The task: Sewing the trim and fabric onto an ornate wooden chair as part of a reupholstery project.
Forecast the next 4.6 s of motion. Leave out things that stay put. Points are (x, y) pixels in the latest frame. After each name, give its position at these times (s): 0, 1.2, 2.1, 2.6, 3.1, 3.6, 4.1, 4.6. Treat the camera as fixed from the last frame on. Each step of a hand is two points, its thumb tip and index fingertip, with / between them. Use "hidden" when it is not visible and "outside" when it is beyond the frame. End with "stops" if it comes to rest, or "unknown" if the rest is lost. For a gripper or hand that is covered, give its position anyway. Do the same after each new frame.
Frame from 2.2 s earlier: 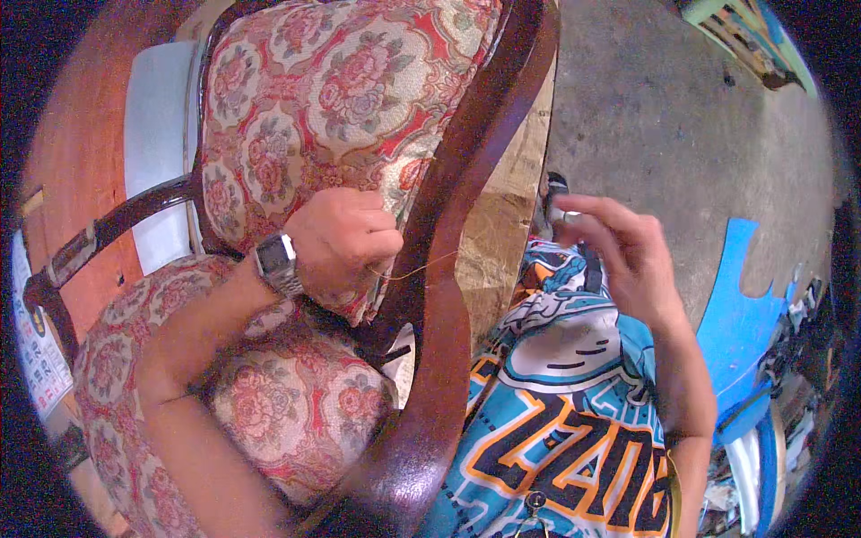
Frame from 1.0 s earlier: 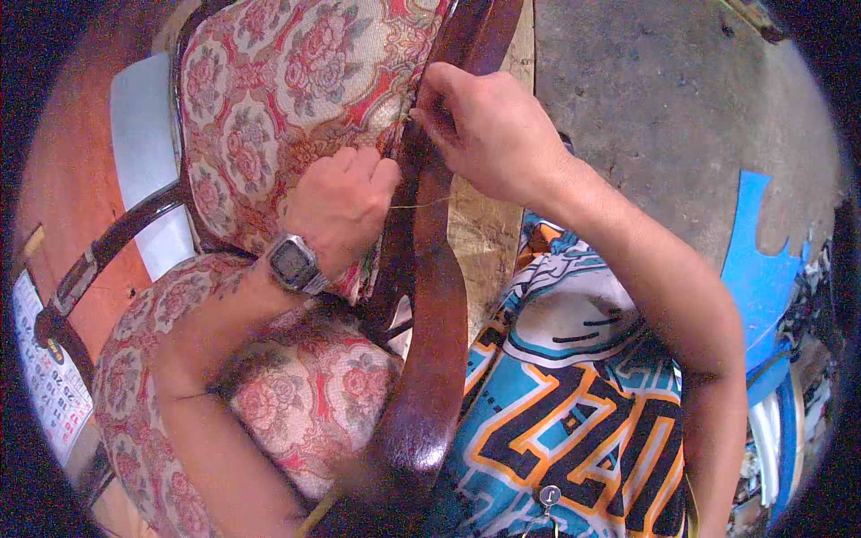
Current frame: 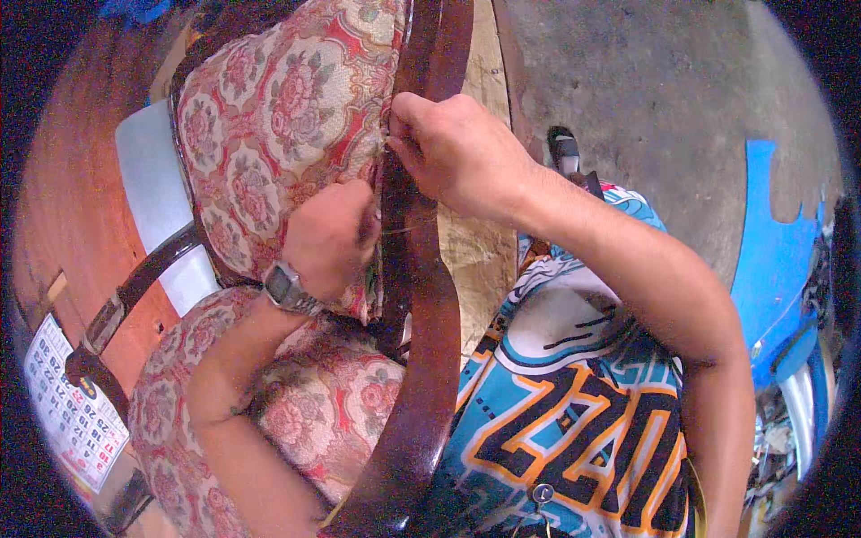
curved upholstery needle: (386, 136) hidden hidden (752, 88) (722, 82) (590, 79) (384, 147) (383, 147)
yellow sewing thread: (414, 225) (450, 119) (568, 146) (563, 147) (556, 152) (478, 165) (400, 182) hidden
left hand: (375, 218)/(373, 210) (277, 172)/(253, 158) (366, 184)/(350, 190) (373, 193)/(353, 189) (382, 211)/(365, 206) (374, 194)/(346, 197) (363, 207)/(361, 203) (366, 210)/(364, 197)
right hand: (398, 140)/(408, 128) (489, 90)/(489, 101) (775, 124)/(771, 107) (754, 90)/(747, 84) (726, 85)/(721, 83) (603, 82)/(603, 83) (398, 151)/(415, 138) (395, 149)/(406, 137)

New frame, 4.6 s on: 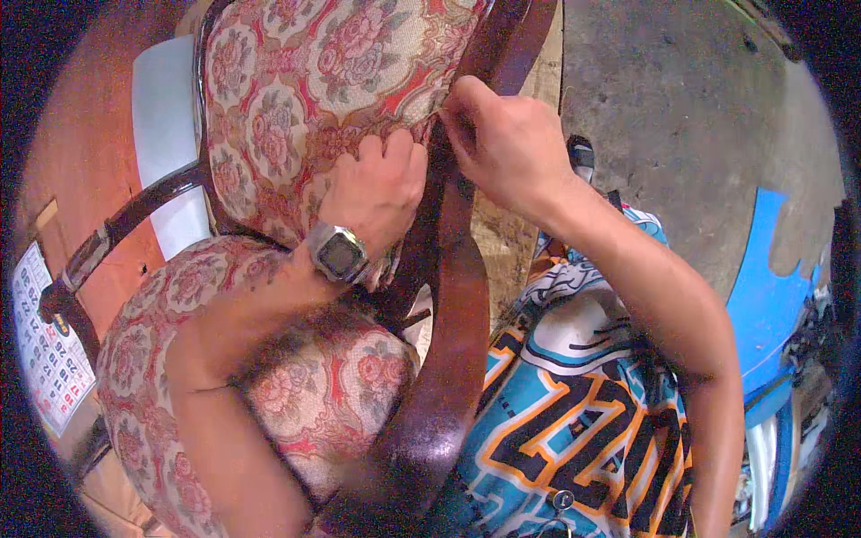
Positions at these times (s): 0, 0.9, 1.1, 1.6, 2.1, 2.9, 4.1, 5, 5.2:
yellow sewing thread: hidden hidden hidden hidden (448, 126) hidden (494, 38) (427, 167) (423, 175)
left hand: (399, 175)/(400, 161) (401, 174)/(401, 164) (401, 174)/(401, 164) (388, 187)/(392, 171) (399, 176)/(392, 160) (417, 167)/(402, 150) (441, 62)/(442, 27) (388, 155)/(365, 192) (388, 157)/(368, 168)
right hand: (450, 119)/(463, 110) (453, 119)/(465, 110) (452, 121)/(463, 112) (457, 130)/(456, 119) (453, 140)/(458, 117) (462, 112)/(447, 77) unknown

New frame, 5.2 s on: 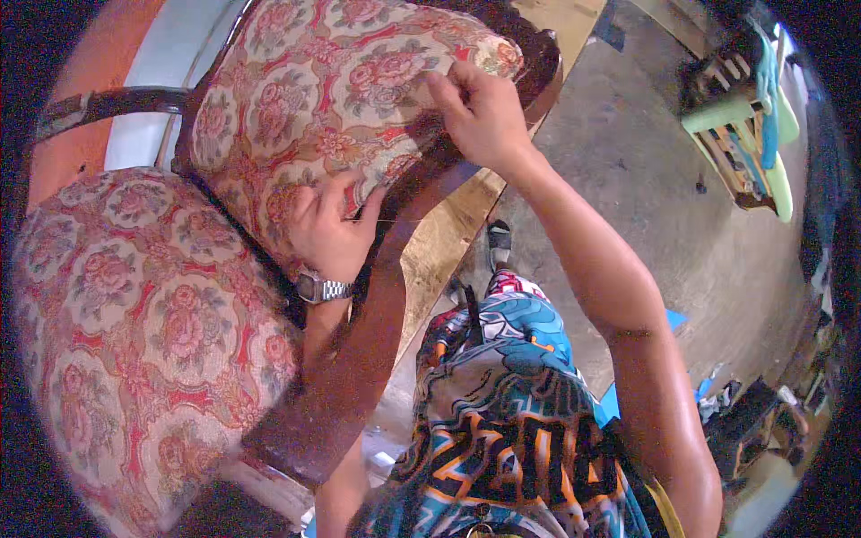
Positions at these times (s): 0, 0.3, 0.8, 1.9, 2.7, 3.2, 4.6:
yellow sewing thread: (401, 221) (386, 226) (359, 264) hidden hidden hidden (373, 275)
left hand: (372, 190)/(351, 191) (356, 203)/(363, 195) (338, 263)/(327, 294) (352, 231)/(346, 255) (340, 243)/(337, 265) (324, 260)/(327, 283) (327, 264)/(316, 307)
right hand: (429, 79)/(454, 98) (431, 82)/(447, 95) (432, 85)/(454, 103) (379, 119)/(396, 127) outside (603, 516)/outside (443, 164)/(450, 163)

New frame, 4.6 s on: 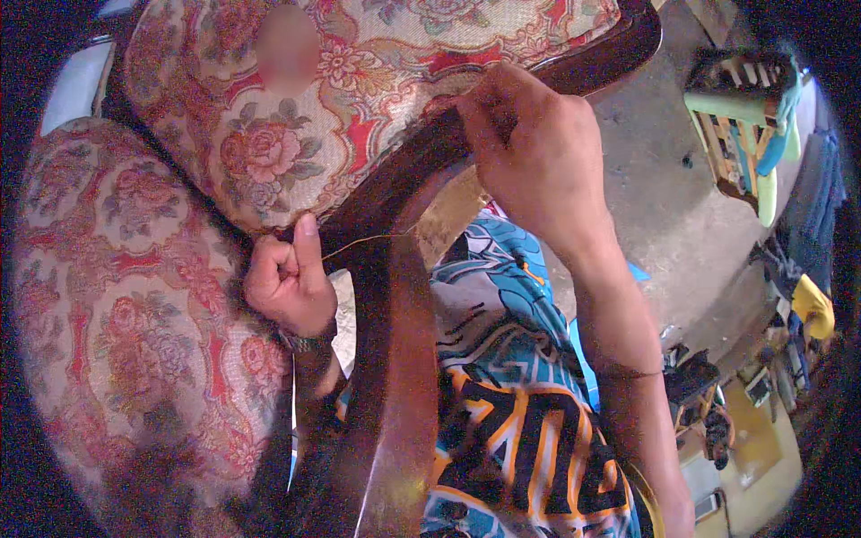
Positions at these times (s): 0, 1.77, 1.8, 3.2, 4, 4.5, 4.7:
curved upholstery needle: (452, 104) (569, 118) (550, 115) (462, 97) (456, 90) (434, 107) (440, 101)
yellow sewing thread: (366, 239) (396, 236) (395, 236) (395, 176) (419, 127) (400, 136) (405, 146)
left hand: (304, 218)/(294, 272) (383, 138)/(376, 89) (383, 138)/(378, 88) (387, 212)/(363, 206) (395, 153)/(370, 126) (380, 155)/(371, 136) (387, 172)/(377, 156)
right hand: (468, 110)/(475, 108) (594, 131)/(598, 135) (568, 128)/(573, 130) (480, 94)/(490, 104) (469, 103)/(481, 97) (449, 113)/(456, 97) (461, 112)/(481, 110)

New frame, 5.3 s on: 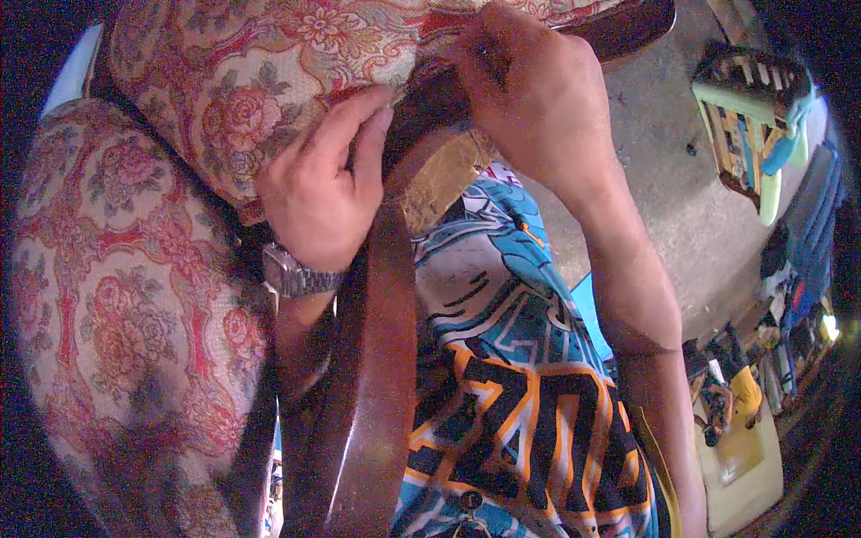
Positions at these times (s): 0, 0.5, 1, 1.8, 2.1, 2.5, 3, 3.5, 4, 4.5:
curved upholstery needle: (441, 50) (444, 45) (448, 41) (409, 65) (414, 72) (404, 82) stops
yellow sewing thread: (406, 89) (387, 195) (380, 198) hidden hidden hidden hidden hidden hidden (428, 105)
left hand: (372, 117)/(378, 103) (356, 126)/(368, 109) (340, 134)/(379, 101) (349, 127)/(375, 96) (350, 133)/(374, 102) (347, 132)/(365, 106) (343, 139)/(361, 111) (342, 141)/(361, 106) (339, 145)/(357, 108) (349, 148)/(363, 107)
right hand: (464, 48)/(482, 53) (476, 32)/(486, 40) (484, 39)/(493, 46) (429, 75)/(442, 64) (428, 80)/(445, 82) (418, 90)/(432, 93) (424, 97)/(431, 101) (422, 83)/(434, 83) (421, 85)/(434, 87) (445, 82)/(410, 69)

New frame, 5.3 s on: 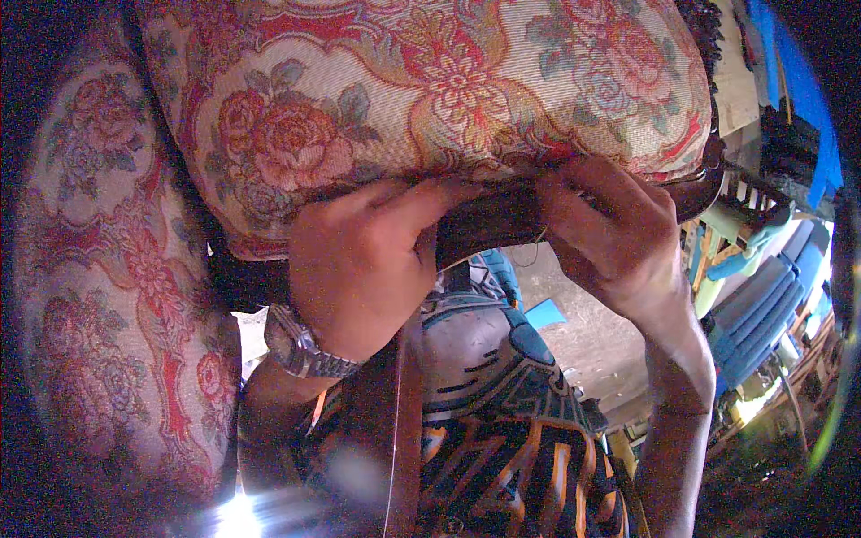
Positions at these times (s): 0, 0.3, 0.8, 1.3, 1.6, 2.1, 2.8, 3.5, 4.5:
yellow sewing thread: (535, 250) hidden hidden hidden (543, 214) (493, 256) (412, 322) (636, 376) (657, 196)
left hand: (421, 221)/(461, 188) (419, 219)/(464, 187) (426, 215)/(468, 183) (428, 212)/(463, 181) (436, 216)/(467, 185) (443, 213)/(475, 181) (462, 217)/(454, 176) unknown
right hand: (557, 216)/(544, 196) (554, 199)/(546, 194) (534, 187)/(546, 194) (528, 192)/(537, 194) (550, 191)/(556, 187) (546, 191)/(556, 182) (547, 205)/(550, 191) (482, 341)/(483, 319) (435, 219)/(439, 213)

